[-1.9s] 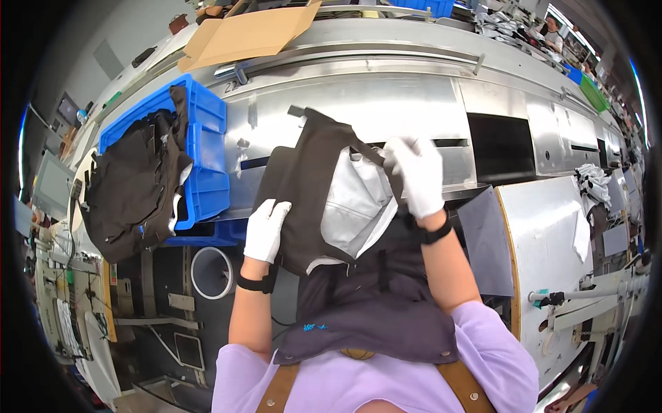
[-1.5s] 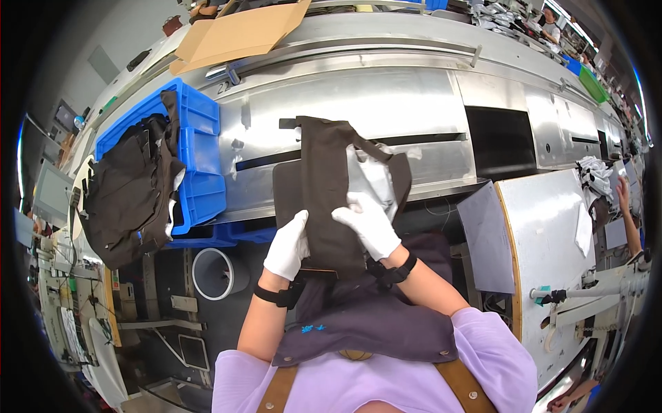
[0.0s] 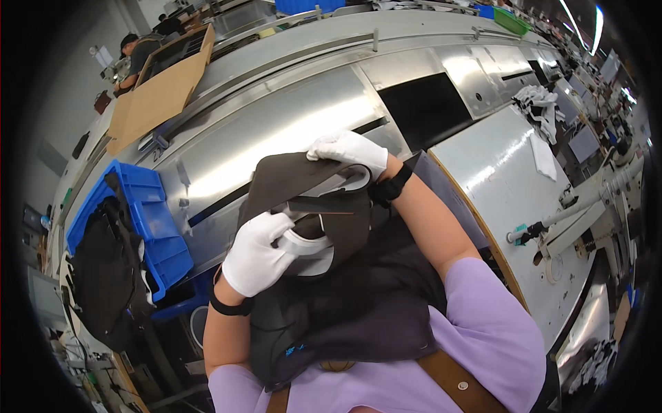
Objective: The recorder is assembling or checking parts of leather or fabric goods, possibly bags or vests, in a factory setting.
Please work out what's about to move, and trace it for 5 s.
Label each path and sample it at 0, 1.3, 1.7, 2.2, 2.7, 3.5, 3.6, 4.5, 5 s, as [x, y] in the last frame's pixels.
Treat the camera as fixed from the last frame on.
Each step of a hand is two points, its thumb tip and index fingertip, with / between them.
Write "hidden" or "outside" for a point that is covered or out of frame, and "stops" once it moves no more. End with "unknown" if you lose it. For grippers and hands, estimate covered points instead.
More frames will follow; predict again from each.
dark brown fabric bag piece with light grey lining: [308, 206] [304, 232] [329, 266] [351, 268] [335, 204] [263, 176] [265, 178] [283, 205] [292, 214]
left hand: [291, 237]/[302, 225] [284, 261]/[295, 252] [276, 260]/[275, 246] [294, 290]/[301, 287] [253, 233]/[259, 224] [240, 202]/[240, 196] [234, 199]/[236, 193] [243, 221]/[233, 228] [264, 236]/[249, 243]
right hand: [312, 152]/[307, 158] [301, 252]/[284, 235] [364, 252]/[362, 265] [441, 219]/[429, 237] [447, 164]/[400, 137] [255, 153]/[250, 141] [273, 122]/[264, 119] [316, 170]/[315, 162] [315, 159]/[308, 155]

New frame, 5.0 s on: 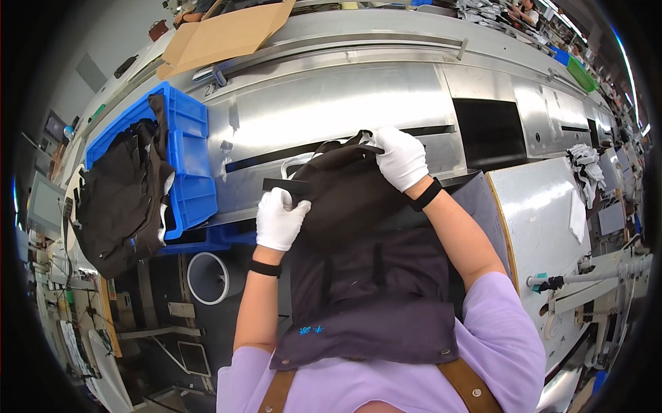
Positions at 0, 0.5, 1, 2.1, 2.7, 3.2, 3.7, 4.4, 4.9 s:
dark brown fabric bag piece with light grey lining: [341, 191] [344, 191] [341, 191] [346, 200] [326, 192] [323, 183] [335, 184] [424, 196] [412, 160]
left hand: [303, 204]/[287, 207] [294, 194]/[290, 191] [277, 212]/[275, 197] [326, 183]/[342, 171] [289, 165]/[267, 153] [281, 150]/[277, 155] [303, 189]/[293, 164] [314, 170]/[296, 180] [332, 179]/[323, 124]
right hand: [382, 145]/[378, 138] [391, 159]/[382, 149] [391, 191]/[388, 188] [365, 229]/[367, 229] [360, 224]/[363, 219] [360, 190]/[365, 173] [357, 205]/[360, 194] [502, 160]/[492, 156] [502, 131]/[485, 118]

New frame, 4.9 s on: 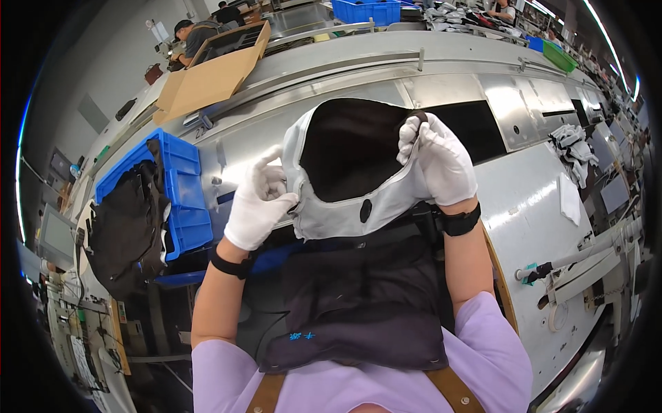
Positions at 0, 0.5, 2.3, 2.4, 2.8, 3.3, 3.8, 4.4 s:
dark brown fabric bag piece with light grey lining: [350, 170] [327, 192] [331, 267] [329, 261] [319, 156] [335, 170] [324, 169] [331, 172]
left hand: [289, 196]/[278, 152] [218, 192]/[207, 171] [230, 274]/[229, 269] [222, 265]/[220, 259] [228, 121]/[222, 109] [298, 213]/[297, 195] [314, 200]/[319, 186] [318, 198]/[323, 187]
right hand: [429, 125]/[412, 118] [431, 117]/[409, 95] [390, 220]/[387, 197] [389, 212]/[388, 182] [343, 86]/[342, 73] [349, 118]/[343, 100] [322, 152]/[318, 144] [318, 136]/[317, 132]

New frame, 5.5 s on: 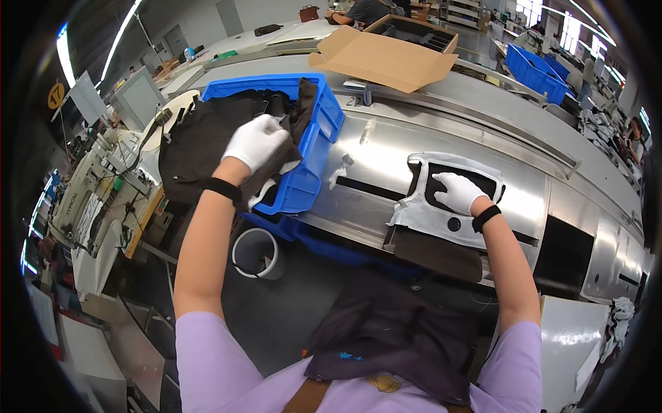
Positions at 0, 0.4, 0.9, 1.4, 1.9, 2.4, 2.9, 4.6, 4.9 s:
dark brown fabric bag piece with light grey lining: [219, 142] [219, 142] [222, 143] [221, 137] [245, 123] [352, 171] [469, 278] [451, 354] [455, 347]
left hand: [286, 140]/[278, 138] [247, 172]/[240, 164] [238, 137]/[234, 127] [220, 123]/[219, 119] [214, 52]/[217, 51] [267, 1]/[296, 2] [515, 208]/[511, 197] [437, 293]/[442, 293] [438, 308]/[452, 293]
right hand: [438, 197]/[435, 178] [412, 274]/[402, 255] [386, 303]/[379, 291] [384, 315]/[375, 306] [365, 308]/[360, 292] [391, 233]/[400, 199] [435, 295]/[451, 263] [466, 386]/[467, 356] [469, 382]/[468, 363]

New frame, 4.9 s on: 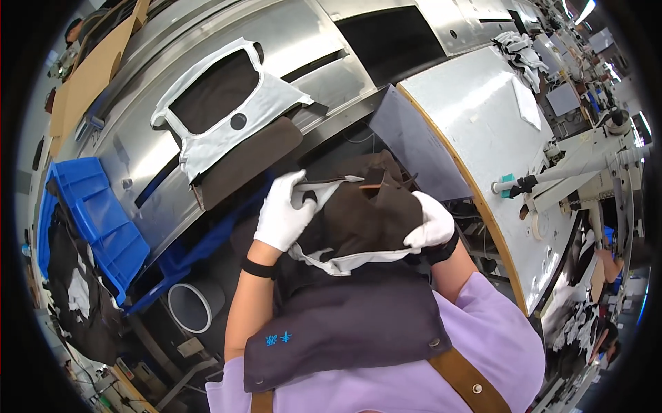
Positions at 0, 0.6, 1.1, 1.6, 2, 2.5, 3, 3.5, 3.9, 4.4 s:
dark brown fabric bag piece with light grey lining: [357, 217] [357, 245] [361, 237] [352, 234] [381, 224] [384, 199] [367, 189] [358, 175] [348, 184] [340, 203]
left hand: [306, 200]/[303, 175] [366, 210]/[378, 198] [337, 203]/[358, 193] [356, 183]/[351, 186] [337, 147]/[341, 149] [319, 214]/[315, 221] [288, 197]/[295, 188] [323, 198]/[321, 191] [266, 206]/[290, 220] [250, 212]/[286, 186]
right hand: [405, 241]/[383, 224] [384, 283]/[389, 278] [399, 286]/[408, 274] [398, 299]/[404, 288] [434, 288]/[437, 279] [437, 201]/[413, 170] [458, 156]/[456, 164] [437, 149]/[421, 169] [412, 161]/[400, 166] [393, 170]/[390, 146]

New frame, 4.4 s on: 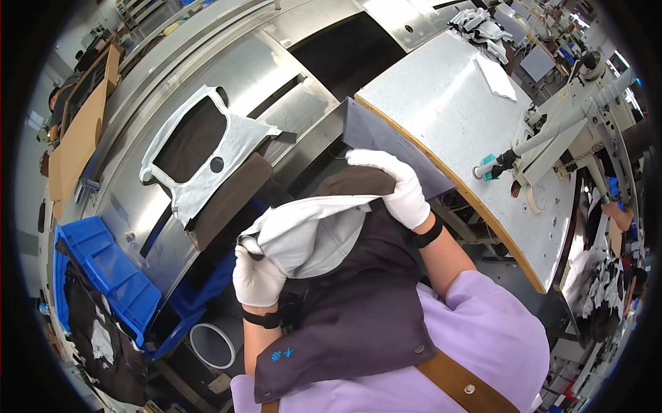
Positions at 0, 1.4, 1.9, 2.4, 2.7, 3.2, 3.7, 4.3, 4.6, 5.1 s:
dark brown fabric bag piece with light grey lining: [316, 225] [301, 228] [307, 238] [305, 243] [304, 231] [336, 178] [313, 85] [240, 204] [252, 191] [238, 202]
left hand: [233, 248]/[263, 218] [269, 270]/[242, 220] [265, 286]/[244, 236] [259, 276]/[258, 247] [218, 256]/[229, 227] [263, 235]/[245, 222] [303, 166]/[295, 156] [254, 234]/[252, 208] [230, 231]/[239, 202] [190, 235]/[197, 219]
right hand: [363, 181]/[355, 159] [353, 203]/[345, 202] [356, 194]/[348, 195] [353, 189]/[338, 185] [360, 196]/[341, 183] [407, 157]/[386, 142] [301, 170]/[290, 136] [238, 149]/[235, 119] [254, 129]/[247, 119] [283, 85]/[279, 79]

